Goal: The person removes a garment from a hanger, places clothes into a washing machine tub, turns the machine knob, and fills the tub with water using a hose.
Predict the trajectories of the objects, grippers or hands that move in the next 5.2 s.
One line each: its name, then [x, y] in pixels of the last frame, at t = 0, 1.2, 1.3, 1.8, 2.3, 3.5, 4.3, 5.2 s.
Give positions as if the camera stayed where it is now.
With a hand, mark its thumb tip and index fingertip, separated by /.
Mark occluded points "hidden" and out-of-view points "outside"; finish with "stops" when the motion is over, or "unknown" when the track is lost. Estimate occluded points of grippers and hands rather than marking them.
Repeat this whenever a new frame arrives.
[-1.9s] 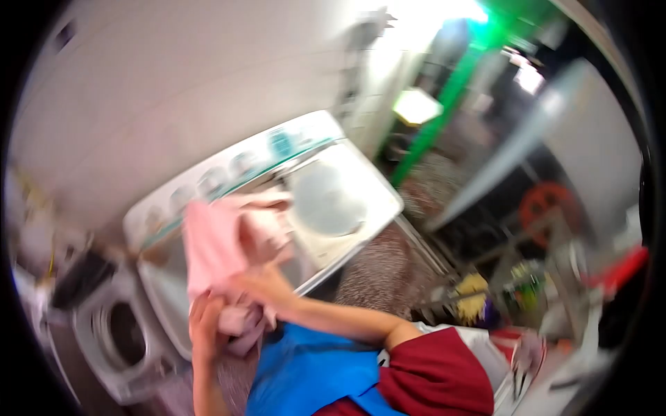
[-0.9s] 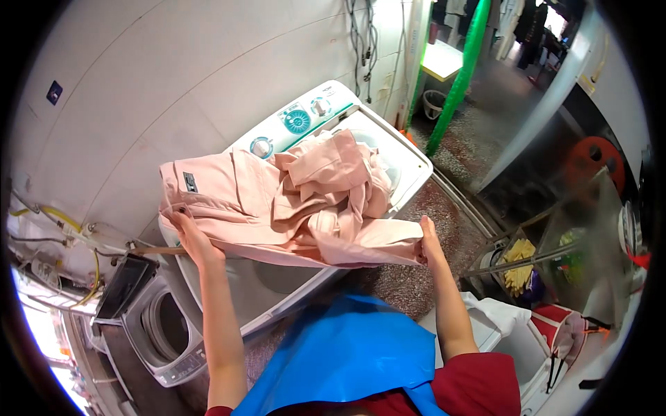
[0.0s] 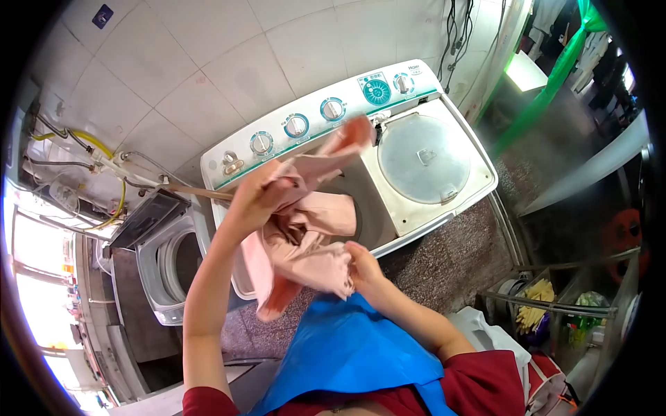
pink garment: [304, 224] [319, 217] stops
light blue plastic basin: hidden hidden hidden outside outside outside outside [243, 388]
left hand: [282, 182]/[285, 181] [249, 376]/[248, 372] [260, 384]/[258, 381] [303, 386]/[299, 383] [335, 380]/[329, 379] [341, 393]/[333, 393] outside outside
right hand: [343, 246]/[342, 241] [269, 142]/[280, 138] [262, 137]/[274, 135] [258, 144]/[255, 154] [254, 146]/[261, 152] [266, 135]/[268, 142] [295, 397]/[297, 394] [296, 388]/[299, 387]

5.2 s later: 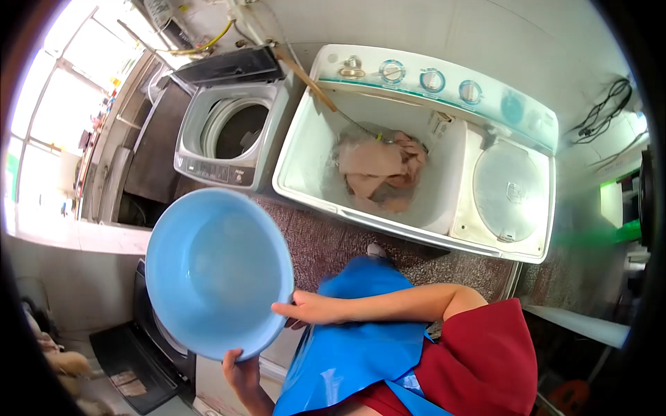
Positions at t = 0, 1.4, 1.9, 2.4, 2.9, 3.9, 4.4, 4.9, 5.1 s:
light blue plastic basin: [220, 274] [315, 182] [312, 177] [310, 181] [307, 190] [299, 202] [222, 207] [140, 208] [124, 199]
left hand: [237, 352]/[231, 333] [300, 249]/[295, 232] [294, 248]/[288, 229] [288, 259]/[286, 240] [289, 271]/[285, 251] [295, 285]/[293, 271] [235, 286]/[233, 275] [149, 253]/[154, 247] [131, 234]/[136, 231]
right hand: [275, 307]/[273, 307] [362, 236]/[348, 232] [363, 231]/[349, 228] [363, 235]/[350, 230] [362, 242]/[350, 235] [353, 242]/[354, 222] [262, 228]/[270, 212] [179, 202]/[191, 205] [172, 186]/[182, 187]

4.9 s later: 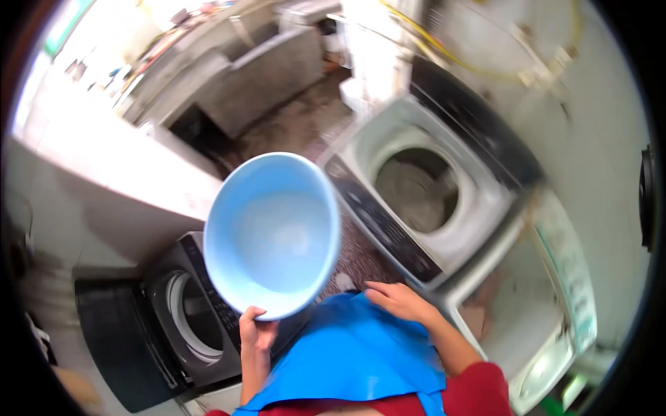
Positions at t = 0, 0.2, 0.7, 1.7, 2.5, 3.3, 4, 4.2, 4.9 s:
light blue plastic basin: [272, 235] [233, 179] [186, 94] [145, 49] [143, 42] hidden hidden hidden hidden
left hand: [262, 310]/[263, 293] [220, 240]/[225, 232] [174, 120]/[177, 120] [141, 60]/[144, 61] [139, 44]/[142, 49] [206, 42]/[210, 41] [265, 101]/[276, 106] [297, 128]/[304, 133] [413, 278]/[411, 276]
right hand: [371, 294]/[369, 289] [344, 235]/[347, 233] [256, 86]/[261, 87] [272, 79]/[272, 82] [238, 74]/[235, 81] [222, 125]/[221, 127] [234, 182]/[238, 187] [250, 211]/[257, 218] [323, 346]/[326, 350]

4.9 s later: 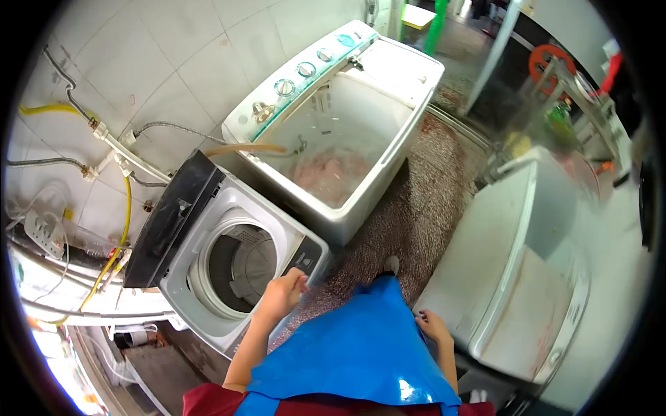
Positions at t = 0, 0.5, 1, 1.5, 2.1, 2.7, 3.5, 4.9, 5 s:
braided metal hose with tap: [293, 152] [293, 152] [328, 154] [344, 137] [338, 154] [334, 143] [322, 138] [330, 155] [328, 152]
left hand: [304, 281]/[302, 283] [312, 182]/[311, 176] [304, 172]/[298, 175] [314, 173]/[312, 171] [305, 194]/[310, 186] [304, 187]/[309, 178] [304, 180]/[311, 165] [298, 213]/[306, 199] [299, 212]/[307, 198]
right hand: [417, 319]/[422, 312] [485, 193]/[486, 188] [490, 240]/[495, 232] [462, 209]/[465, 202] [459, 191]/[460, 187] [450, 166]/[450, 160] [336, 154]/[338, 152] [348, 159]/[353, 164] [350, 156]/[352, 161]

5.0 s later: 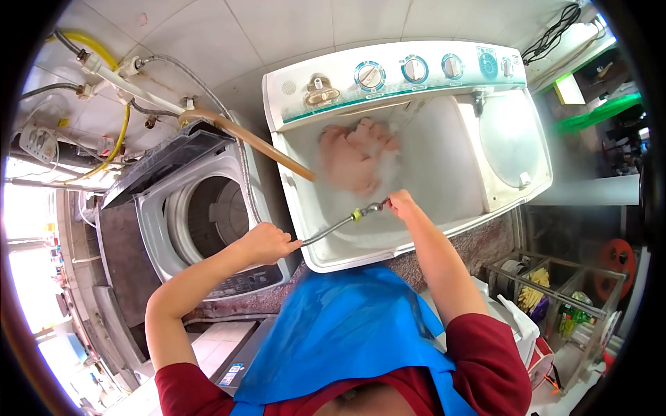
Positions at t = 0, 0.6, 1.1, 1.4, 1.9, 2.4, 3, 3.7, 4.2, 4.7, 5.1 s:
braided metal hose with tap: [352, 216] [396, 182] [358, 196] [375, 201] [420, 149] [426, 84] outside outside outside hidden hidden
left hand: [277, 253]/[296, 242] [325, 227]/[327, 218] [364, 178]/[367, 173] [354, 199]/[356, 192] [339, 179]/[341, 158] [267, 137]/[271, 131] [241, 155]/[247, 146] [237, 230]/[241, 218] [240, 259]/[242, 249] [234, 260]/[235, 250] [223, 255]/[223, 246]
right hand: [388, 197]/[386, 203] [448, 168]/[445, 180] [471, 169]/[462, 172] [389, 220]/[385, 226] [423, 157]/[420, 160] [425, 113]/[425, 117] [351, 14]/[362, 15] outside outside unknown

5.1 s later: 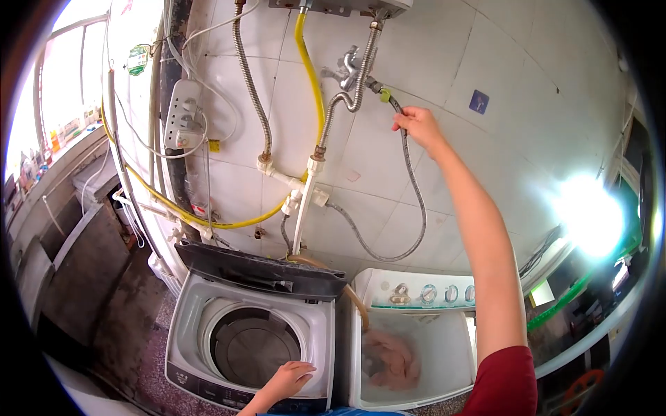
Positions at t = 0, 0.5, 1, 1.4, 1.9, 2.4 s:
braided metal hose with tap: [388, 98] [380, 119] [421, 253] stops
left hand: [310, 377]/[315, 370] [303, 379]/[307, 373] [298, 396]/[299, 388] outside outside outside
right hand: [396, 115]/[395, 120] [385, 134]/[383, 133] [454, 225]/[455, 202] [489, 389]/[498, 382] outside outside

